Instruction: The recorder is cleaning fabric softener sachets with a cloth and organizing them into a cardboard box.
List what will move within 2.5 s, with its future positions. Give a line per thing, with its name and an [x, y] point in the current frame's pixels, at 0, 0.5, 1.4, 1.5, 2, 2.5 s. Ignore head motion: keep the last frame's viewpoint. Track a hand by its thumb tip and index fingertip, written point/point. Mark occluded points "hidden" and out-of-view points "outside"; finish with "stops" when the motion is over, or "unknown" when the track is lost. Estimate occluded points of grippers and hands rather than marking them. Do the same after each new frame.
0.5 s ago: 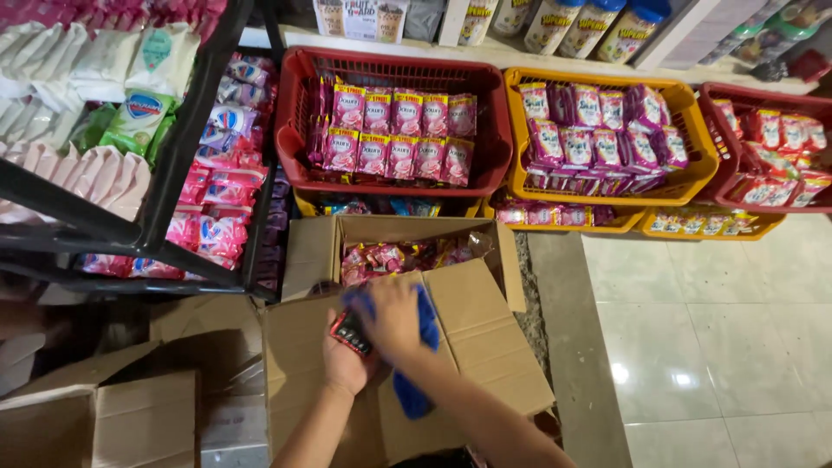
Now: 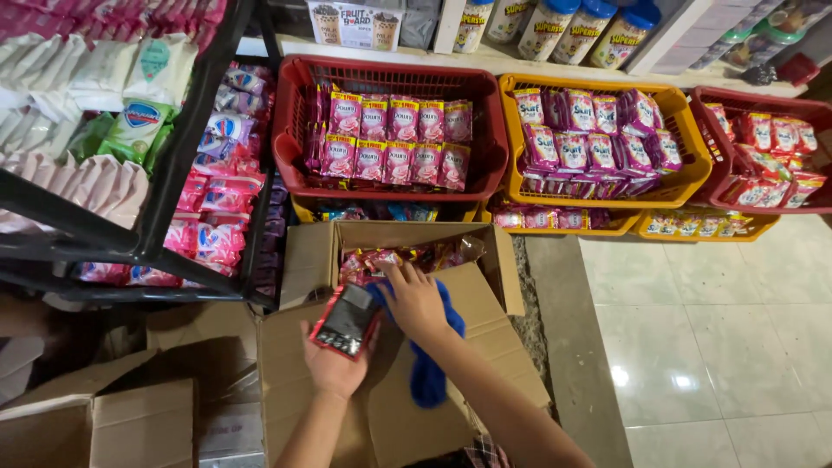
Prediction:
red fabric softener sachet: [346, 321] [348, 317] [341, 339] [336, 334] [338, 326] [340, 319]
blue cleaning cloth: [432, 344] [434, 363] [410, 338] [404, 330] [393, 351] [396, 342]
left hand: [306, 317]/[352, 298] [298, 322]/[337, 287] [300, 320]/[344, 311] [301, 323]/[340, 323] [303, 326]/[327, 336] [306, 320]/[346, 318]
right hand: [378, 288]/[382, 267] [372, 331]/[371, 317] [346, 313]/[351, 293] [336, 338]/[337, 313] [327, 361]/[333, 346] [327, 353]/[330, 335]

